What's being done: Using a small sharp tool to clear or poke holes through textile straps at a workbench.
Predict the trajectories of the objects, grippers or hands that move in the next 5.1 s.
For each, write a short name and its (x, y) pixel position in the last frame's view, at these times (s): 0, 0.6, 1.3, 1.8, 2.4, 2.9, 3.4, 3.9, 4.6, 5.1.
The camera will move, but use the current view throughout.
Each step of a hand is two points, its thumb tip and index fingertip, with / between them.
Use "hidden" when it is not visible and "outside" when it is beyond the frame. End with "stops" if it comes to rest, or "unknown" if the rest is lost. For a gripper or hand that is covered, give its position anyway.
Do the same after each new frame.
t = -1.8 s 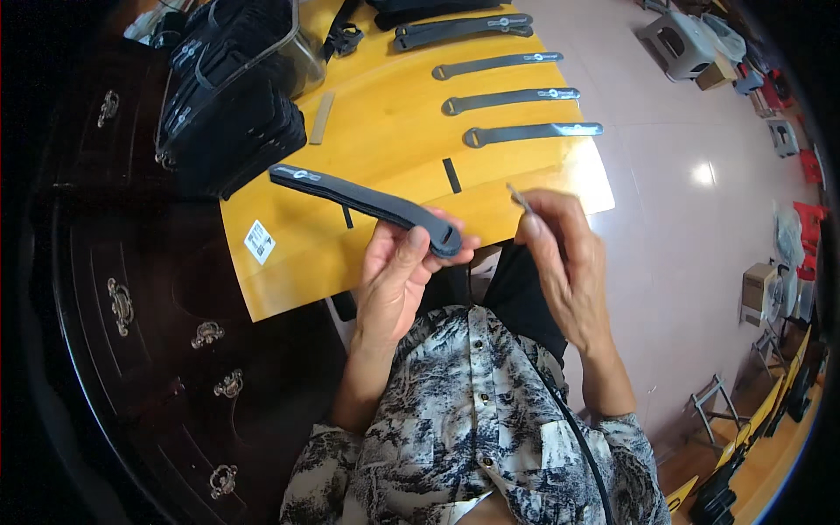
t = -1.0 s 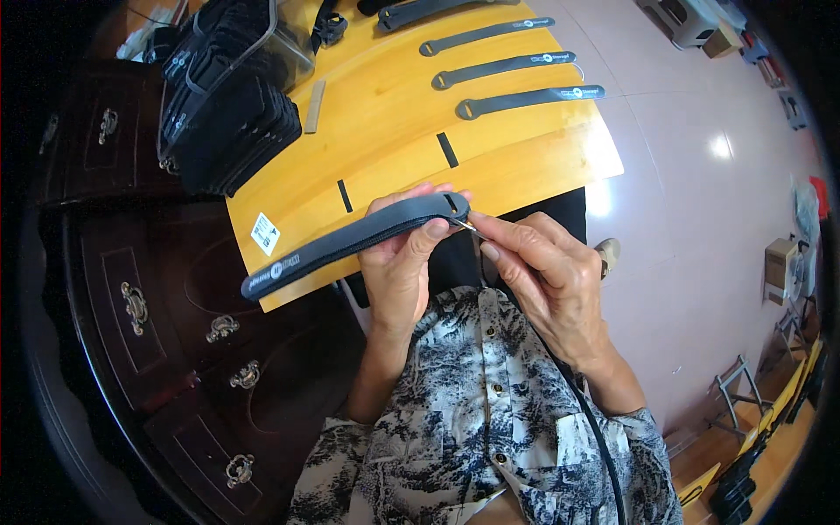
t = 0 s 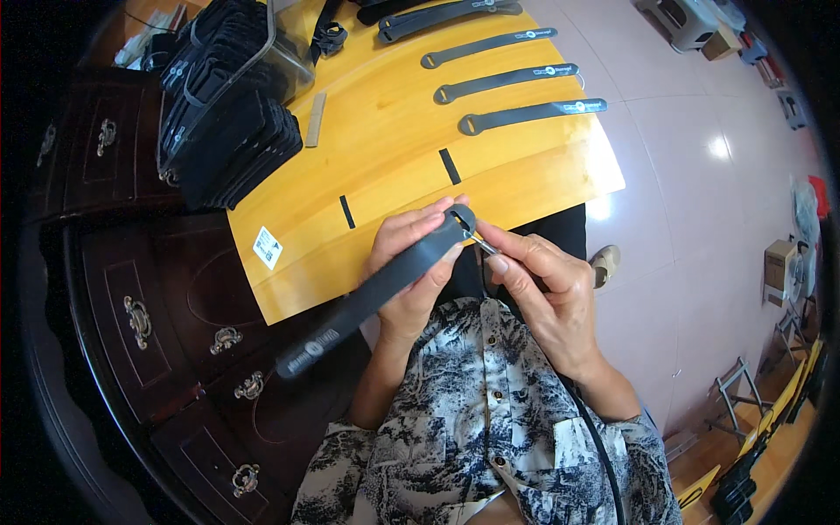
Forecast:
small pointed tool with purple handle: (486, 247) (485, 241) (495, 259) (495, 256) (495, 251) (486, 248) (514, 209) (740, 135) (588, 174) (508, 171)
stuck-together stack of gray straps: (378, 289) (378, 291) (384, 226) (396, 196) (431, 152) (406, 195) (410, 201) (615, 284) (452, 175) (394, 176)
single gray slotted strap: hidden hidden hidden hidden hidden hidden hidden (693, 163) (631, 161) (586, 152)
left hand: (455, 243)/(438, 216) (461, 254)/(443, 226) (451, 255)/(450, 221) (480, 246)/(478, 212) (464, 253)/(482, 239) (438, 265)/(475, 261) (476, 284)/(491, 304) (552, 376)/(532, 381) (425, 295)/(441, 251) (368, 257)/(416, 247)
right hand: (495, 263)/(482, 229) (500, 254)/(493, 219) (512, 268)/(492, 231) (515, 265)/(492, 218) (511, 264)/(492, 239) (460, 292)/(443, 243) (474, 218)/(479, 209) (723, 115)/(721, 118) (587, 174)/(595, 164) (510, 179)/(515, 168)

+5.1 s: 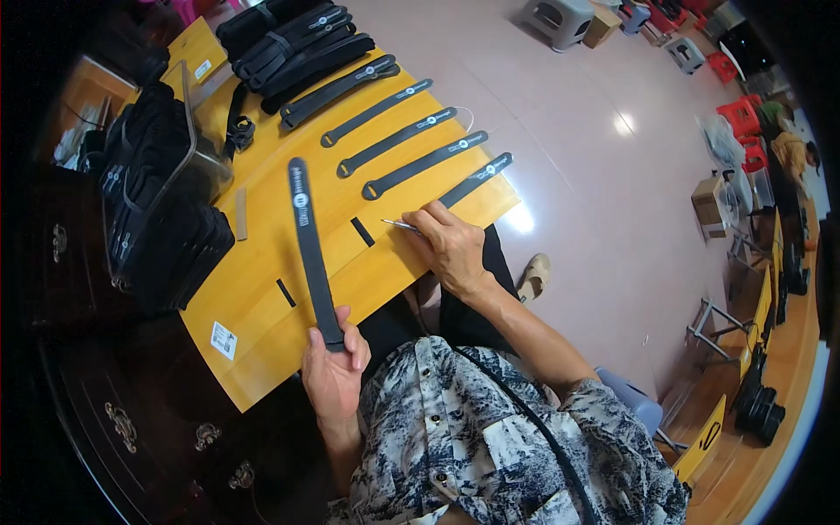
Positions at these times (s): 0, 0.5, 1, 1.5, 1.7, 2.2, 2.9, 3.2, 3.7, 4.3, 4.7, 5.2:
small pointed tool with purple handle: (406, 226) (400, 222) (367, 316) (359, 313) (356, 313) (357, 313) (355, 317) (351, 317) (346, 314) (351, 301) (356, 309) (362, 321)
stuck-together stack of gray straps: (311, 256) (264, 316) (256, 315) (254, 343) (252, 345) (253, 353) (268, 369) (277, 376) (281, 378) (278, 371) (256, 354) (258, 325)
single gray slotted strap: (463, 189) (439, 197) (405, 216) stops
left hand: (307, 330)/(343, 312) (316, 337)/(329, 308) (316, 311)/(312, 284) (326, 315)/(312, 294) (329, 315)/(311, 296) (326, 316)/(305, 297) (334, 315)/(300, 306) (334, 314)/(300, 315) (331, 315)/(300, 320) (334, 314)/(306, 315) (339, 318)/(316, 302) (331, 332)/(324, 298)
right hand: (409, 232)/(411, 221) (394, 234)/(403, 213) (381, 327)/(371, 309) (375, 324)/(364, 302) (372, 323)/(360, 303) (371, 324)/(360, 303) (366, 325)/(353, 300) (365, 322)/(349, 314) (360, 321)/(345, 305) (362, 309)/(356, 296) (381, 299)/(350, 283) (380, 320)/(346, 308)

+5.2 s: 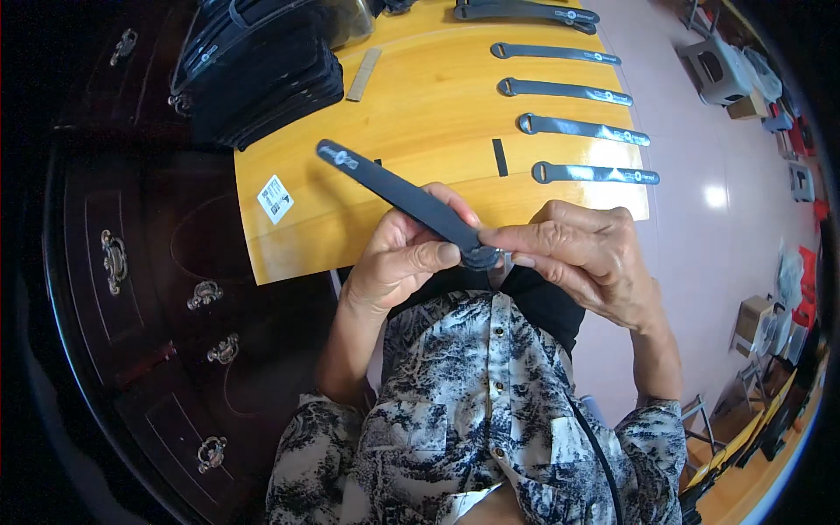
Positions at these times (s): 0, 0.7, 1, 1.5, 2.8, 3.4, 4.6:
small pointed tool with purple handle: (507, 255) (507, 240) (502, 217) (515, 206) hidden (543, 273) (564, 181)
stuck-together stack of gray straps: (407, 198) (428, 159) (437, 180) (456, 143) (397, 68) (382, 84) (382, 84)
single gray slotted strap: hidden hidden hidden hidden (662, 326) (482, 282) (443, 196)
left hand: (455, 248)/(461, 206) (485, 245)/(492, 243) (473, 254)/(482, 267) (458, 221)/(486, 226) (382, 115)/(367, 129) (495, 299)/(486, 248) (366, 214)/(368, 206)
right hand: (524, 263)/(498, 232) (526, 261)/(508, 226) (525, 240)/(505, 209) (480, 258)/(471, 181) (745, 310)/(746, 303) (507, 273)/(518, 242) (536, 185)/(548, 200)

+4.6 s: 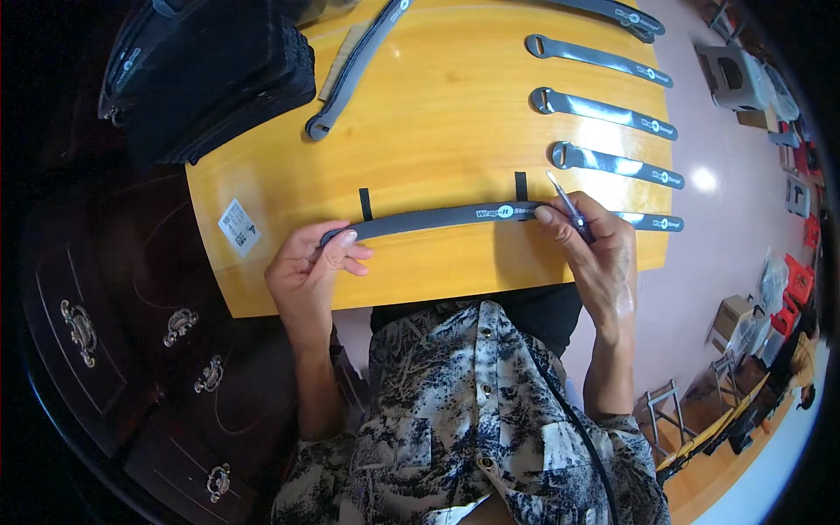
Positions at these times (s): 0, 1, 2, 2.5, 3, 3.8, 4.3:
small pointed tool with purple handle: (572, 210) (574, 193) (577, 196) (579, 197) (562, 196) (511, 155) (615, 163)
single gray slotted strap: (619, 165) (619, 165) (619, 165) (619, 165) (619, 165) (619, 165) (625, 186)
single gray slotted strap: (433, 218) (444, 196) (449, 206) (452, 211) (466, 212) (460, 195) (429, 220)
left hand: (343, 235)/(345, 223) (343, 216)/(336, 205) (354, 226)/(344, 217) (359, 225)/(352, 218) (401, 239)/(396, 194) (450, 228)/(454, 172) (524, 173)/(538, 140)
right hand: (542, 213)/(550, 227) (550, 199)/(564, 209) (557, 201)/(570, 211) (558, 204)/(575, 208) (539, 201)/(564, 204) (503, 164)/(524, 173) (607, 173)/(613, 160)

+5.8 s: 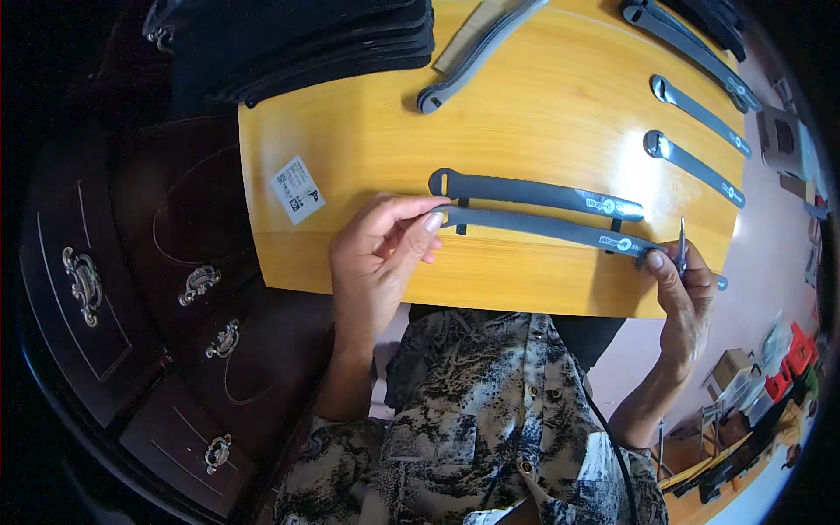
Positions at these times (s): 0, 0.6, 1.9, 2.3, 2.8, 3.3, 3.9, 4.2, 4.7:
small pointed tool with purple handle: (682, 253) (673, 250) (665, 249) (666, 251) (662, 252) (658, 245) (657, 243) (662, 236) (664, 234)
single gray slotted strap: (546, 227) (535, 220) (527, 226) (530, 226) (542, 226) (545, 224) (543, 224) (540, 224) (540, 215)
left hand: (434, 222)/(437, 202) (433, 212)/(420, 196) (430, 220)/(419, 206) (433, 219)/(421, 208) (430, 222)/(417, 221) (430, 221)/(418, 221) (430, 223)/(419, 220) (432, 220)/(428, 211) (432, 224)/(433, 201)
right hand: (652, 256)/(653, 257) (646, 253)/(647, 254) (638, 253)/(644, 256) (638, 255)/(644, 257) (634, 251)/(642, 257) (631, 249)/(642, 256) (631, 247)/(641, 255) (630, 241)/(644, 246) (626, 238)/(643, 242)

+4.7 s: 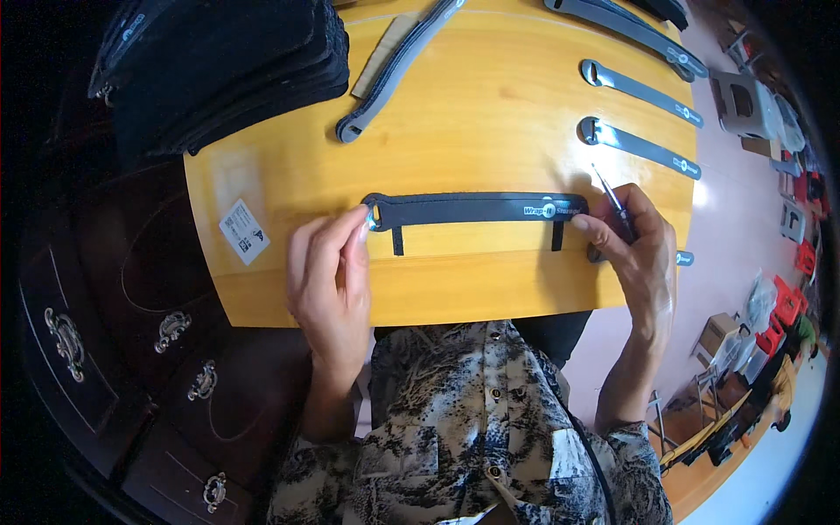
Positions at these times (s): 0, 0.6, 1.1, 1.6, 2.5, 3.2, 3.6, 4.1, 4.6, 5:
small pointed tool with purple handle: (618, 209) (527, 175) (625, 206) (591, 209) (611, 244) (629, 244) (630, 246) (630, 248) (626, 251) (620, 248)
single gray slotted strap: (475, 210) (460, 198) stops
single gray slotted strap: (682, 257) (682, 257) (639, 231) (657, 243) (469, 248) (461, 230) (462, 231) (460, 233) (460, 234) (470, 230)
left hand: (371, 233)/(367, 211) (470, 242)/(485, 182) (505, 207)/(522, 165) (553, 204)/(562, 191) (373, 250)/(375, 239) (369, 231)/(351, 220) (371, 235)/(353, 224) (370, 237)/(353, 228) stops
right hand: (577, 219)/(597, 220) (507, 186)/(535, 183) (604, 214)/(611, 204) (582, 220)/(590, 201) (584, 253)/(579, 245) (598, 244)/(599, 251) (600, 245)/(600, 250) (600, 245)/(600, 253) (591, 247)/(596, 253) (584, 243)/(590, 252)

